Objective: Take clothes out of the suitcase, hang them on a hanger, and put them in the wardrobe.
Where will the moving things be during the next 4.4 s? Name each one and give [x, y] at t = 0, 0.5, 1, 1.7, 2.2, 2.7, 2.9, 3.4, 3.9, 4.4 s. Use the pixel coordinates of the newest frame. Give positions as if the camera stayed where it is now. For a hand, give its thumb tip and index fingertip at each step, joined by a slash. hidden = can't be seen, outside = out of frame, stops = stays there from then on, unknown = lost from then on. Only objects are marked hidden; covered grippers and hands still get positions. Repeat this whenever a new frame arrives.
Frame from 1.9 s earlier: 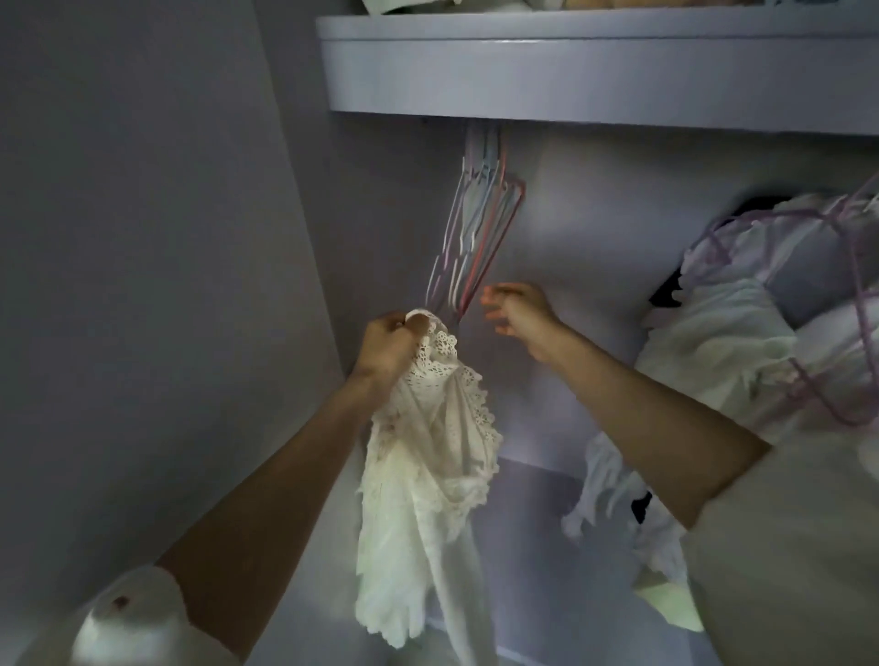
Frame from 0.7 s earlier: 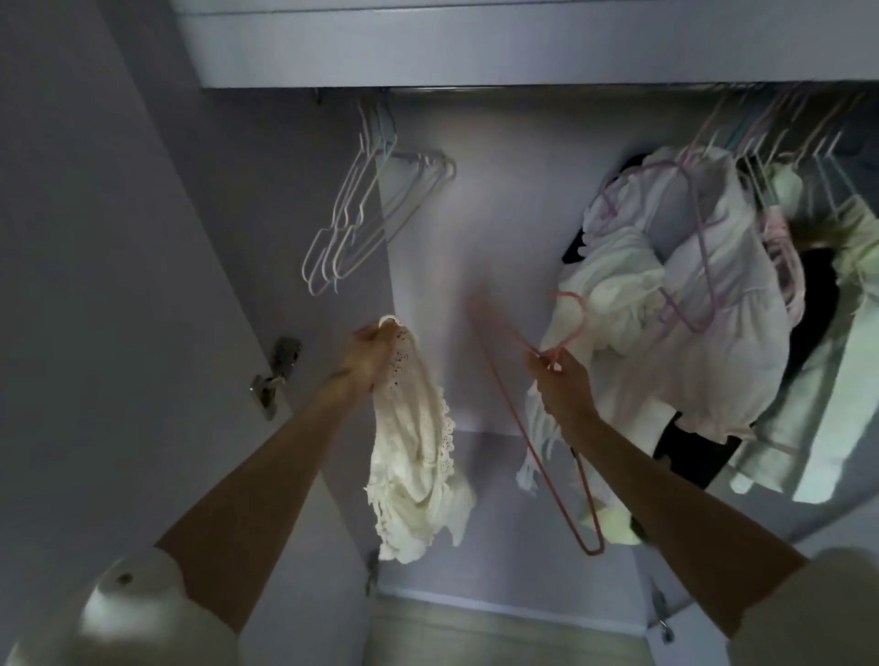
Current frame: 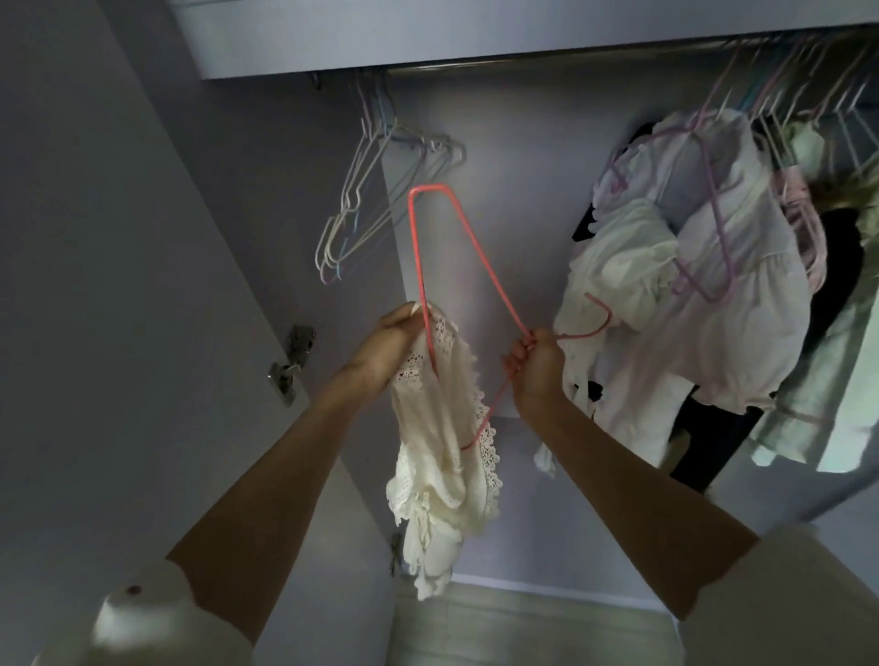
white lace cardigan: [439, 446] [446, 434] [495, 418] [585, 444] [546, 430] [528, 455] [521, 444] [487, 428] [478, 435] [502, 423]
coral red hanger: [470, 323] [513, 363] [534, 341] [533, 328] [539, 294] [587, 364] [564, 369] [522, 373] [504, 370] [527, 327]
left hand: [428, 309]/[443, 321] [310, 278]/[321, 293] [398, 278]/[403, 275] [421, 350]/[373, 332] [505, 430]/[479, 406] [422, 370]/[421, 386] [404, 337]/[401, 342] [423, 308]/[437, 292] [434, 287]/[448, 286] [428, 309]/[420, 299]
right hand: [527, 339]/[533, 344] [543, 324]/[534, 346] [545, 296]/[546, 313] [544, 276]/[545, 289] [574, 241]/[569, 267] [610, 312]/[612, 333] [591, 320]/[593, 340] [528, 329]/[539, 346] [509, 323]/[513, 339] [547, 276]/[552, 299]

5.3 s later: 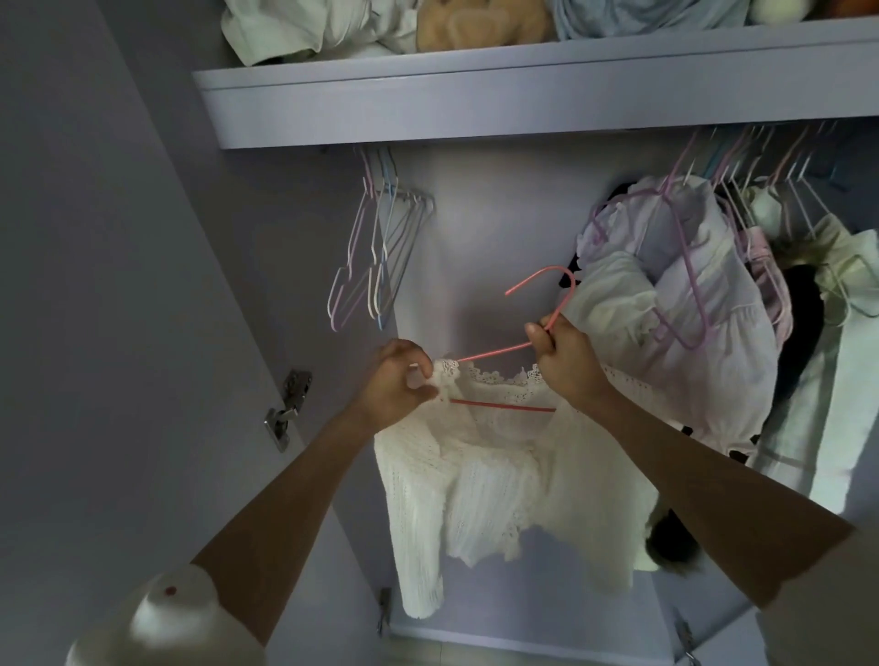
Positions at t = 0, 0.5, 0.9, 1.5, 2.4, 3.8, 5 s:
white lace cardigan: [508, 474] [494, 475] [473, 485] [480, 482] [497, 481] [570, 413] [601, 375]
coral red hanger: [519, 371] [493, 354] [471, 354] [485, 363] [500, 362] [555, 257] [630, 226]
left hand: [436, 387]/[430, 371] [405, 343]/[400, 351] [379, 352]/[376, 349] [400, 365]/[404, 358] [410, 355]/[411, 366] [477, 238]/[476, 182] [507, 207]/[534, 107]
right hand: [533, 323]/[540, 339] [552, 331]/[542, 344] [602, 381]/[588, 361] [556, 348]/[545, 346] [565, 355]/[558, 351] [611, 289]/[613, 299] [644, 271]/[667, 254]

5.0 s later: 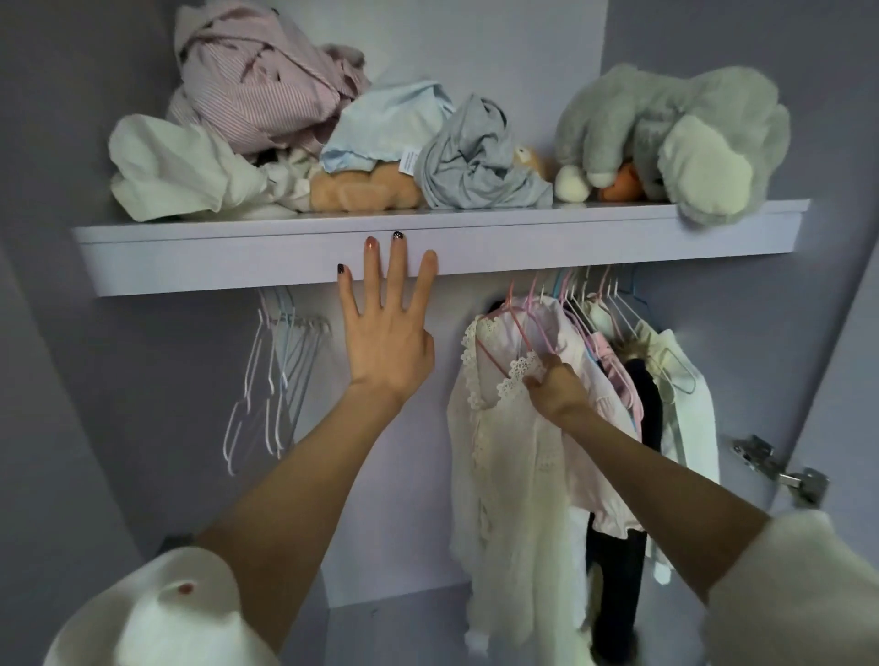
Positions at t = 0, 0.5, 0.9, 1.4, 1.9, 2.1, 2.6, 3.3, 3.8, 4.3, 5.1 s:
white lace cardigan: [511, 474] [512, 451] stops
left hand: [404, 333]/[417, 255] [420, 523]/[413, 452] outside unknown
right hand: [527, 376]/[541, 359] [512, 523]/[507, 481] outside unknown

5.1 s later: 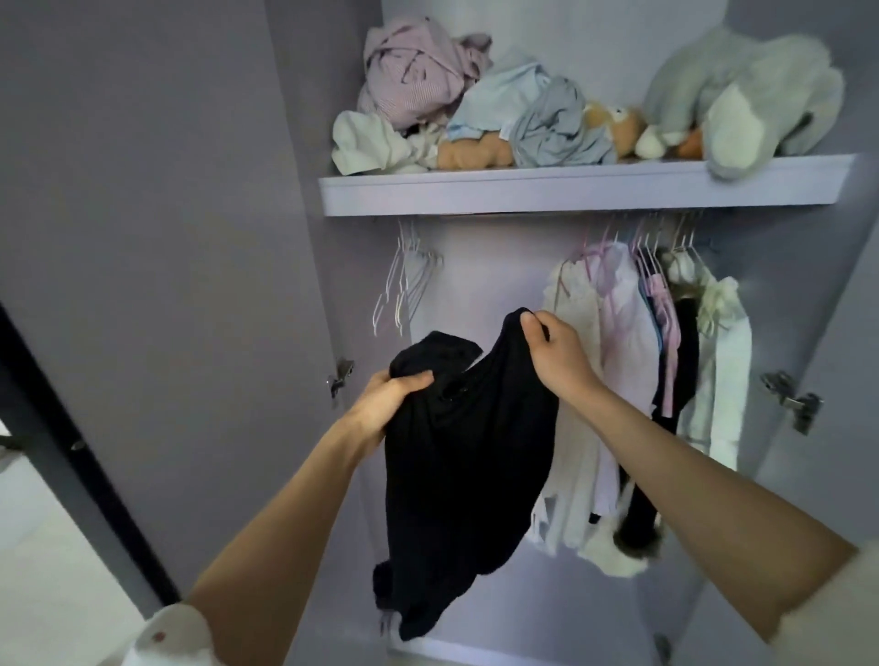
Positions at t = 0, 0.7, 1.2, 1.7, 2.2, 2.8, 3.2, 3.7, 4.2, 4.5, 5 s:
black long-sleeve top: [460, 467] [405, 436] [369, 413] [384, 446] [405, 464] [437, 490] [453, 496] [435, 478] [415, 490] [415, 483] [430, 466]
white hanger with metal hook: hidden hidden [416, 268] [457, 271] [483, 358] [499, 382] [491, 406] [520, 423] [521, 416] [485, 422] [458, 339]
left hand: [433, 376]/[435, 371] [350, 310]/[358, 317] [352, 318]/[360, 322] [394, 356]/[385, 355] [401, 364]/[406, 367] [433, 414]/[449, 404] [428, 404]/[444, 390] [442, 395]/[450, 386] [405, 388]/[424, 387] [386, 379]/[408, 360] [399, 367]/[411, 367]
right hand: [523, 309]/[524, 340] [443, 328]/[441, 333] [402, 302]/[399, 310] [451, 316]/[446, 317] [469, 391]/[469, 378] [503, 419]/[516, 430] [494, 415]/[509, 426] [510, 394]/[523, 424] [509, 386]/[503, 399] [512, 389]/[497, 393] [504, 351]/[501, 355]

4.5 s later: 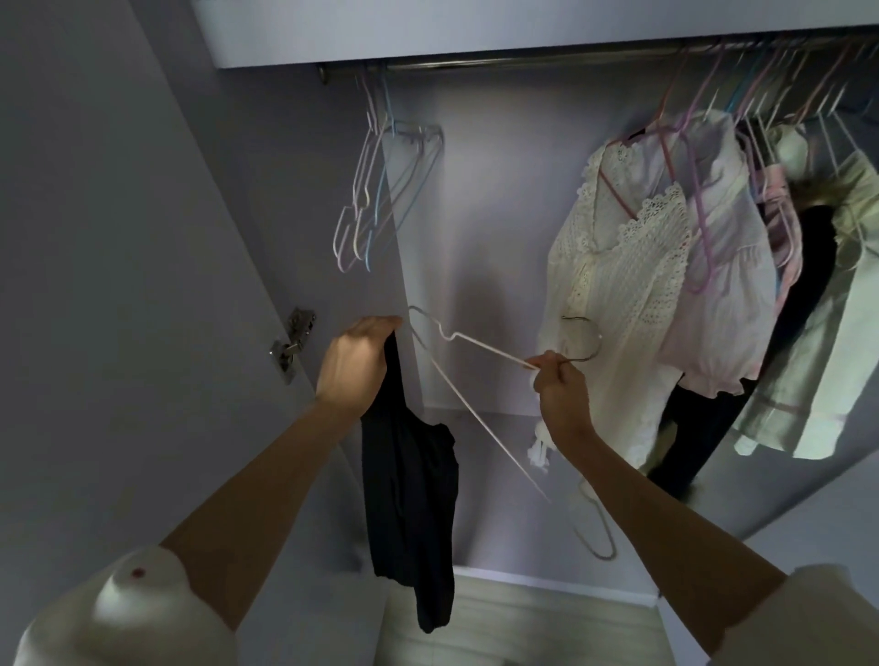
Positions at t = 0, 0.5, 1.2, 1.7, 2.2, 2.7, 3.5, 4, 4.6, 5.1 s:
black long-sleeve top: [409, 488] [429, 467] [410, 477] [413, 440] [438, 435] [406, 413] [425, 400] [463, 437] [480, 440] [462, 434]
white hanger with metal hook: [505, 405] [466, 286] [456, 273] [444, 306] [478, 341] [452, 319] [471, 331] [494, 315] [488, 308] [459, 302]
left hand: [359, 350]/[391, 318] [377, 333]/[395, 332] [366, 323]/[378, 312] [357, 300]/[367, 287] [326, 305]/[338, 294] [376, 241]/[375, 222] [310, 252]/[325, 238] [395, 302]/[404, 294] [404, 309]/[412, 315] [369, 313]/[374, 321]
right hand: [545, 357]/[523, 363] [536, 304]/[533, 315] [528, 291]/[518, 305] [504, 336]/[499, 346] [543, 308]/[519, 341] [501, 343]/[491, 351] [538, 322]/[510, 343] [522, 257]/[520, 287] [531, 273]/[524, 274] [570, 333]/[561, 342]

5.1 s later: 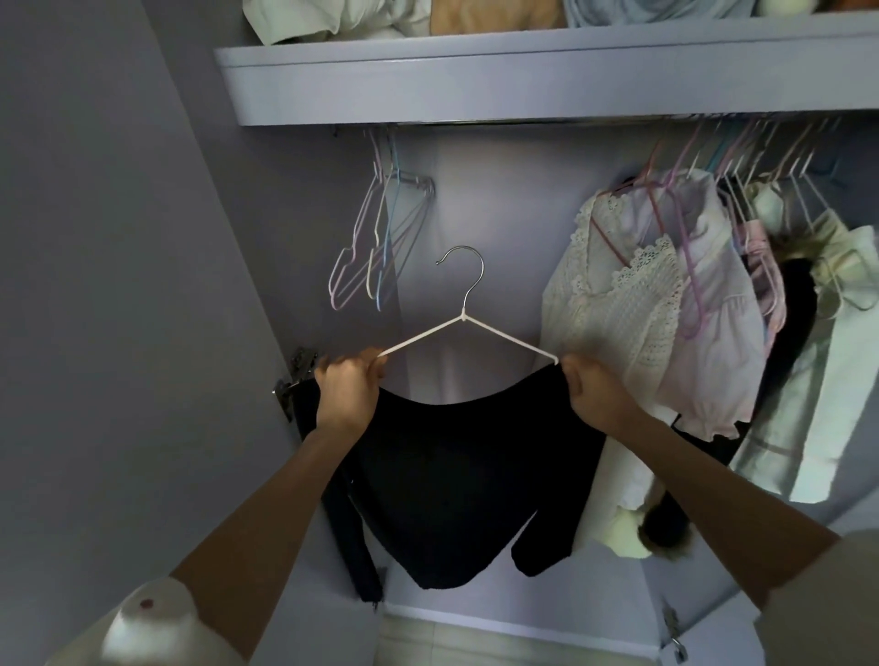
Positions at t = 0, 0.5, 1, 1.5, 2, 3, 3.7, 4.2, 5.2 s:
black long-sleeve top: [460, 474] [498, 464] [559, 415] [564, 352] [605, 369] [580, 375] [580, 375] hidden hidden
white hanger with metal hook: [464, 346] [507, 334] [557, 255] [613, 205] [641, 217] [639, 191] hidden hidden hidden
left hand: [373, 353]/[377, 361] [415, 353]/[409, 328] [474, 246]/[467, 199] [528, 170]/[562, 69] [529, 169]/[564, 65] [532, 243]/[550, 153] outside outside outside
right hand: [569, 375]/[561, 384] [603, 382]/[597, 385] [591, 303]/[581, 320] [627, 236]/[627, 246] [670, 271]/[666, 282] [635, 302]/[639, 267] outside outside outside

